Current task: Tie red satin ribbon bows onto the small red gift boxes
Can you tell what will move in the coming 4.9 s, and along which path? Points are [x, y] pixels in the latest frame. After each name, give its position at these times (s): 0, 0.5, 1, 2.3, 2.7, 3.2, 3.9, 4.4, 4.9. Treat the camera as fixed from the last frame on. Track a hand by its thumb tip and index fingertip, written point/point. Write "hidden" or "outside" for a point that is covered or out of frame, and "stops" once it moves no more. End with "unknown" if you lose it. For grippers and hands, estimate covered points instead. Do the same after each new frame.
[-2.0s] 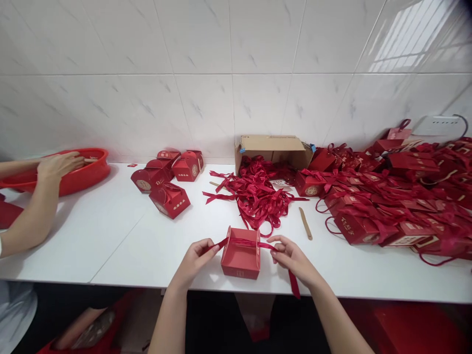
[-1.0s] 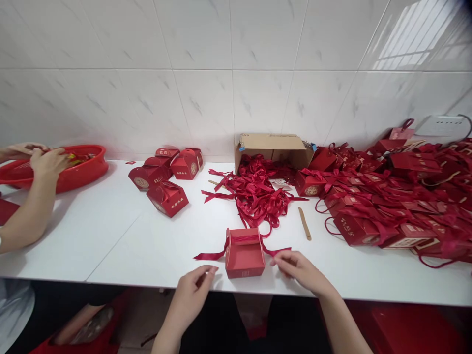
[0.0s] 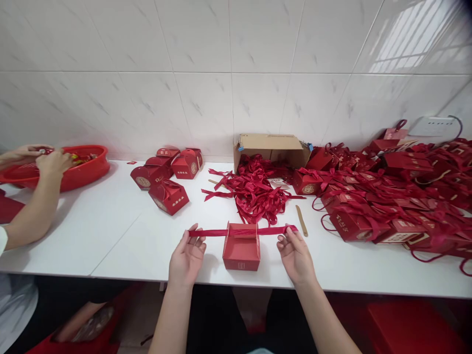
small red gift box with gold lettering: [242, 249] [240, 258] [239, 265] [240, 255] [237, 248] [237, 251] [238, 249] [239, 249] [243, 252]
long red satin ribbon: [242, 232] [242, 236] [241, 237] [241, 223] [237, 236] [235, 238] [239, 239] [239, 239] [247, 229]
left hand: [190, 232]/[195, 226] [218, 199]/[219, 195] [225, 192]/[222, 190] [204, 214]/[207, 207] [189, 249]/[195, 248] [229, 240]/[230, 231] [232, 242]/[220, 241] [229, 244]/[216, 242] [238, 228]/[237, 217]
right hand: [288, 229]/[288, 229] [274, 196]/[268, 197] [262, 187]/[256, 192] [288, 218]/[282, 221] [295, 244]/[296, 240] [240, 256]/[236, 227] [253, 241]/[254, 233] [260, 235]/[266, 243] [260, 229]/[257, 230]

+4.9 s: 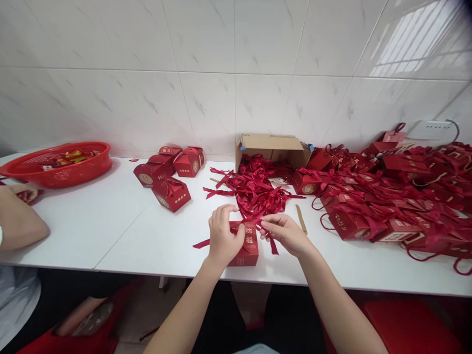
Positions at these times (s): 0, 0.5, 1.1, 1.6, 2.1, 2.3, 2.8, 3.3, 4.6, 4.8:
long red satin ribbon: [249, 225] [241, 229] [238, 232] [241, 226] [241, 228] [239, 232] [238, 231] [240, 228] [242, 240] [242, 238]
left hand: [240, 224]/[240, 213] [233, 230]/[232, 216] [231, 227]/[223, 241] [247, 204]/[250, 206] [235, 234]/[234, 238] [236, 237]/[236, 238] [234, 231]/[234, 232] [237, 238]/[241, 234] [234, 232]/[240, 232] [233, 231]/[238, 233]
right hand: [262, 224]/[259, 226] [246, 227]/[242, 233] [244, 230]/[239, 233] [240, 233]/[237, 236] [243, 230]/[246, 224] [243, 230]/[242, 228] [242, 234]/[239, 235] [242, 234]/[240, 236] [254, 234]/[236, 236] [252, 239]/[236, 241]

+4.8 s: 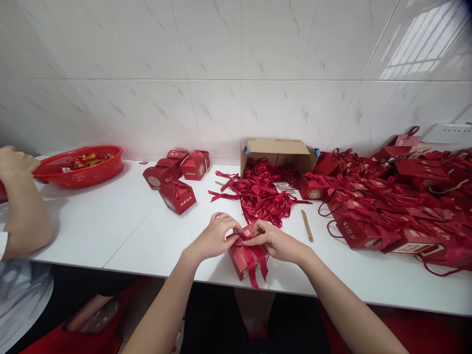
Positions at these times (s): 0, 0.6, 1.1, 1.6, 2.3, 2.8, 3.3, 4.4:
long red satin ribbon: [246, 243] [249, 242] [250, 241] [247, 242] [251, 238] [253, 237] [253, 236] [251, 242]
left hand: [237, 235]/[242, 238] [242, 241]/[244, 244] [243, 239]/[243, 243] [237, 245]/[239, 244] [249, 235]/[244, 239] [253, 236]/[246, 238] [251, 238]/[247, 237] [251, 242]/[246, 241]
right hand: [256, 245]/[240, 246] [260, 242]/[243, 247] [260, 241]/[243, 247] [259, 242]/[242, 246] [260, 236]/[254, 229] [260, 233]/[262, 223] [266, 230]/[265, 218] [264, 232]/[276, 232]

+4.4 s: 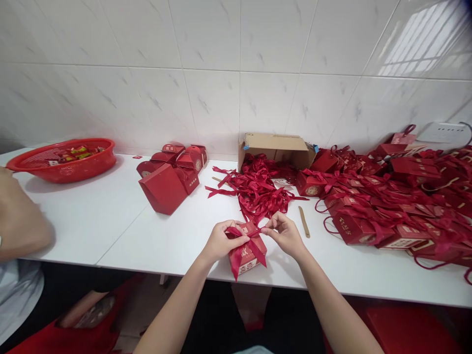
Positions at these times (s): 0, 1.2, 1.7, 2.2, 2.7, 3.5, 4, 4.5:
small red gift box with gold lettering: [246, 250] hidden [320, 197] stops
long red satin ribbon: [249, 238] hidden [322, 186] stops
plain red tapered gift box: [163, 189] [163, 189] [163, 189] [163, 189] [191, 222] [256, 252] [257, 251] [256, 247]
left hand: [248, 238]/[243, 237] [230, 228]/[229, 229] [231, 231]/[230, 231] unknown

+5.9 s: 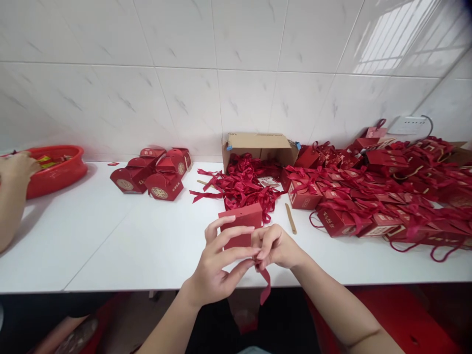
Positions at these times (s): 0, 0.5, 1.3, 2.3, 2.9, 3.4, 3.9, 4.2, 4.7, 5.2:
plain red tapered gift box: [240, 226] [241, 228] [242, 232] [240, 238] [247, 243] [244, 249] [244, 247] [245, 247] [244, 242] [241, 248]
short red ribbon handle: [265, 282] [256, 266] [244, 230] [240, 226] [219, 258] [227, 242] [234, 260] [234, 261] [235, 273] [233, 274]
left hand: [247, 260]/[259, 254] [241, 257]/[247, 261] [237, 222]/[234, 214] [240, 235]/[228, 230] [213, 265]/[217, 265] [218, 250]/[226, 241] [236, 258]/[243, 250] [236, 260]/[243, 252] [237, 272]/[247, 263] [234, 271]/[244, 263]
right hand: [261, 275]/[261, 258] [253, 273]/[253, 264] [246, 226]/[247, 222] [242, 228]/[252, 225] [248, 239]/[256, 234] [246, 261]/[256, 254] [244, 261]/[255, 254] [245, 259]/[255, 251] [245, 263]/[259, 264] [244, 263]/[250, 266]

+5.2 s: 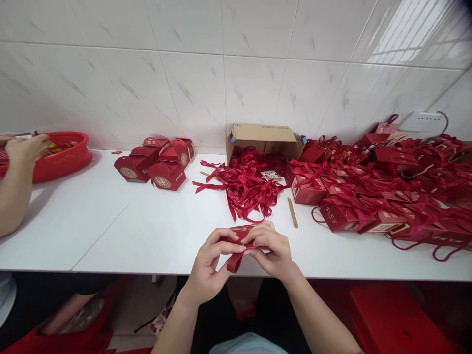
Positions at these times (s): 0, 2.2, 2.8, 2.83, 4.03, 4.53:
plain red tapered gift box: [243, 237] [353, 122] stops
short red ribbon handle: [235, 262] [367, 102] stops
long red satin ribbon: [209, 187] [209, 187] [209, 187] [209, 187] [213, 229] [228, 259]
left hand: [236, 258]/[245, 251] [203, 233]/[194, 220] [211, 195]/[207, 191] [211, 195]/[207, 192] [221, 300]/[226, 305] [169, 184]/[152, 177]

